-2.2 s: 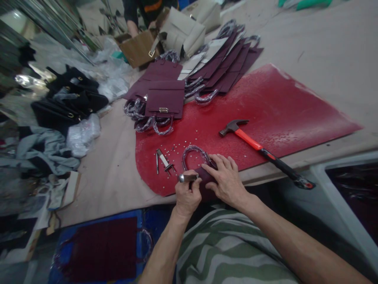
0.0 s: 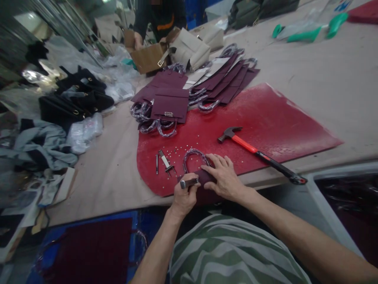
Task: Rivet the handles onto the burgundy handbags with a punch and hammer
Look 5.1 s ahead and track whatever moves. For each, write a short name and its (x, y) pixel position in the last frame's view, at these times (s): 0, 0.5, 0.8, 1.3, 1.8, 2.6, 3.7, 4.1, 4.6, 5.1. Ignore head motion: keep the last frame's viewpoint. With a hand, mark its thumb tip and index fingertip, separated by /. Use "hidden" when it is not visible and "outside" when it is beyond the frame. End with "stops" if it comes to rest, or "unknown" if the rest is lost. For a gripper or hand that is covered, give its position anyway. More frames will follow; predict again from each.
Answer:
claw hammer with orange and black handle: (255, 151) (255, 151) (255, 151) (255, 151) (257, 152) (260, 178) (245, 155) stops
flat steel punch: (189, 183) (187, 185) (188, 184) (194, 179) (195, 177) (202, 172) (193, 176) (115, 171) (124, 179) (124, 179)
burgundy handbag panel with wrapped handles: (203, 187) (202, 187) (203, 187) (204, 186) (211, 187) (211, 187) (205, 188) (200, 188) stops
left hand: (197, 182)/(199, 178) (197, 182)/(199, 178) (198, 181)/(201, 177) (201, 179)/(204, 175) (202, 179)/(204, 175) (203, 179)/(205, 176) (201, 178)/(202, 175) (127, 177)/(126, 182) (155, 161)/(155, 165) (156, 162)/(154, 165)

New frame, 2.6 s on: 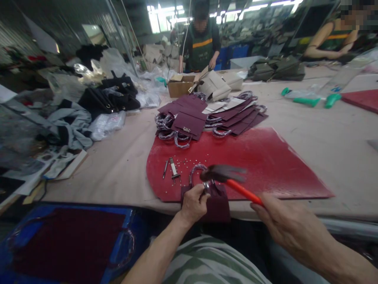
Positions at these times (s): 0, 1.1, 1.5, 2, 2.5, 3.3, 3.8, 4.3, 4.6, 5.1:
claw hammer with orange and black handle: (260, 202) (246, 183) (246, 183) (246, 183) (246, 183) (246, 183) (246, 183) (248, 184) (249, 194) (274, 204)
flat steel punch: (206, 187) (198, 189) (126, 165) (130, 174) stops
thin round steel punch: (165, 169) (165, 169) (165, 169) (168, 165) (164, 164) (198, 184) (201, 186) (201, 188) stops
burgundy handbag panel with wrapped handles: (211, 204) (205, 203) (200, 202) (200, 201) (199, 201) (203, 203) (204, 204) (209, 204) stops
left hand: (205, 194)/(208, 191) (205, 191)/(206, 189) (135, 173)/(132, 178) (165, 166)/(163, 170) (164, 167)/(162, 170) (200, 185)/(201, 185) (201, 189)/(205, 189) (201, 191)/(206, 190) stops
right hand: (260, 201)/(266, 210) (209, 201)/(205, 184) (209, 200)/(205, 184) (210, 198)/(205, 183) (210, 197)/(205, 184) (208, 201)/(205, 184) (209, 201)/(205, 185) (246, 185)/(247, 185) (239, 181)/(241, 187) (251, 197)/(254, 207)

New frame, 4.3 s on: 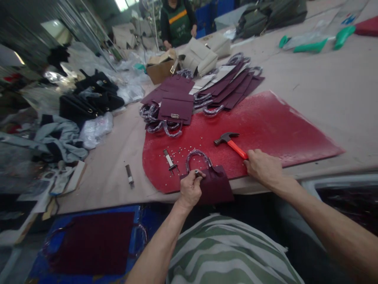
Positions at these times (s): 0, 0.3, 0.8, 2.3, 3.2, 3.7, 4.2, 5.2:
claw hammer with orange and black handle: (248, 159) (247, 171) (271, 178) (251, 163) stops
thin round steel punch: (198, 174) (200, 174) (201, 172) (162, 162) stops
burgundy handbag panel with wrapped handles: (210, 187) (210, 187) (210, 187) (203, 187) (116, 210) hidden hidden hidden
burgundy handbag panel with metal clasp: (177, 106) (177, 106) (177, 106) (177, 106) (177, 106) (177, 106) (177, 106) (184, 83)
left hand: (199, 176)/(203, 175) (200, 176)/(205, 175) (201, 177)/(206, 176) (162, 166)/(162, 164) (34, 263)/(46, 243) unknown
right hand: (245, 161)/(247, 161) (234, 159)/(238, 165) (242, 177)/(249, 186) (211, 170)/(211, 155) unknown

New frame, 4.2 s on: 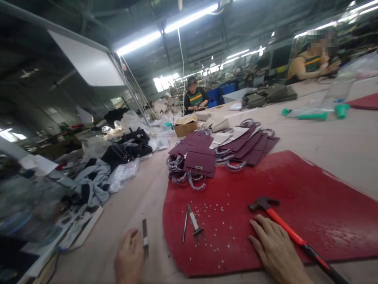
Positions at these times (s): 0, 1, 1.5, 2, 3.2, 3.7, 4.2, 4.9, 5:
burgundy handbag panel with metal clasp: (200, 161) (212, 145) (214, 180) (219, 254) (237, 273) (234, 273) (232, 269) (243, 271) (243, 271)
left hand: (137, 237)/(138, 234) (191, 130)/(192, 132) unknown
right hand: (253, 234)/(250, 221) (255, 234)/(251, 221) (273, 273)/(253, 194) outside (238, 279)/(233, 237) (238, 268)/(234, 240) (231, 267)/(224, 239) stops

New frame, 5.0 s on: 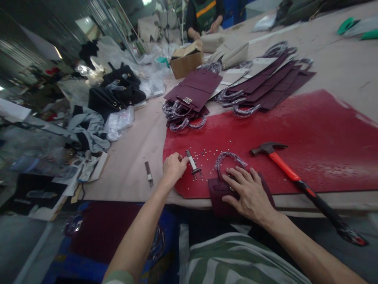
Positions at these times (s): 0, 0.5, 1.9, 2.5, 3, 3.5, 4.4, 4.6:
claw hammer with orange and black handle: (297, 180) (297, 180) (297, 180) (297, 180) (297, 180) (303, 189) (312, 191) (321, 186)
two-pronged punch with white band: (192, 163) (194, 160) (199, 194) (202, 189) (212, 187) (217, 180) stops
burgundy handbag panel with metal clasp: (234, 196) (234, 196) (232, 198) (233, 197) (237, 199) (242, 201) stops
left hand: (187, 158)/(183, 162) (199, 163)/(196, 167) (209, 192)/(210, 189) (212, 188)/(214, 186) (218, 188)/(221, 184) stops
right hand: (224, 193)/(222, 176) (224, 196)/(222, 176) (223, 195)/(223, 176) (222, 195)/(222, 176) (235, 189)/(233, 174) (285, 181)/(294, 186) (289, 191)/(296, 203) (303, 174)/(302, 183)

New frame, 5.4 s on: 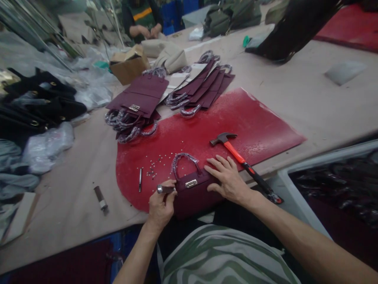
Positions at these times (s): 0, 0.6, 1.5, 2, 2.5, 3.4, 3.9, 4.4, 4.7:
claw hammer with orange and black handle: (243, 162) (243, 162) (243, 162) (243, 162) (243, 162) (274, 166) (264, 187) (242, 156) (243, 158)
two-pronged punch with white band: (167, 189) (196, 181) (196, 181) (197, 181) (199, 177) (207, 171) (208, 172) (206, 172) (202, 172)
burgundy handbag panel with metal clasp: (196, 194) (201, 191) (204, 189) (205, 188) (205, 190) (198, 197) (198, 197) (198, 197) (198, 194)
left hand: (173, 190)/(175, 186) (207, 178)/(207, 174) (205, 179)/(207, 176) (205, 179)/(208, 175) stops
right hand: (207, 187)/(204, 167) (208, 185)/(205, 167) (208, 185)/(206, 167) (208, 184)/(206, 166) (208, 184)/(206, 167) (261, 154)/(257, 167) (260, 187)/(268, 193) (230, 156)/(225, 149) (209, 179)/(201, 168)

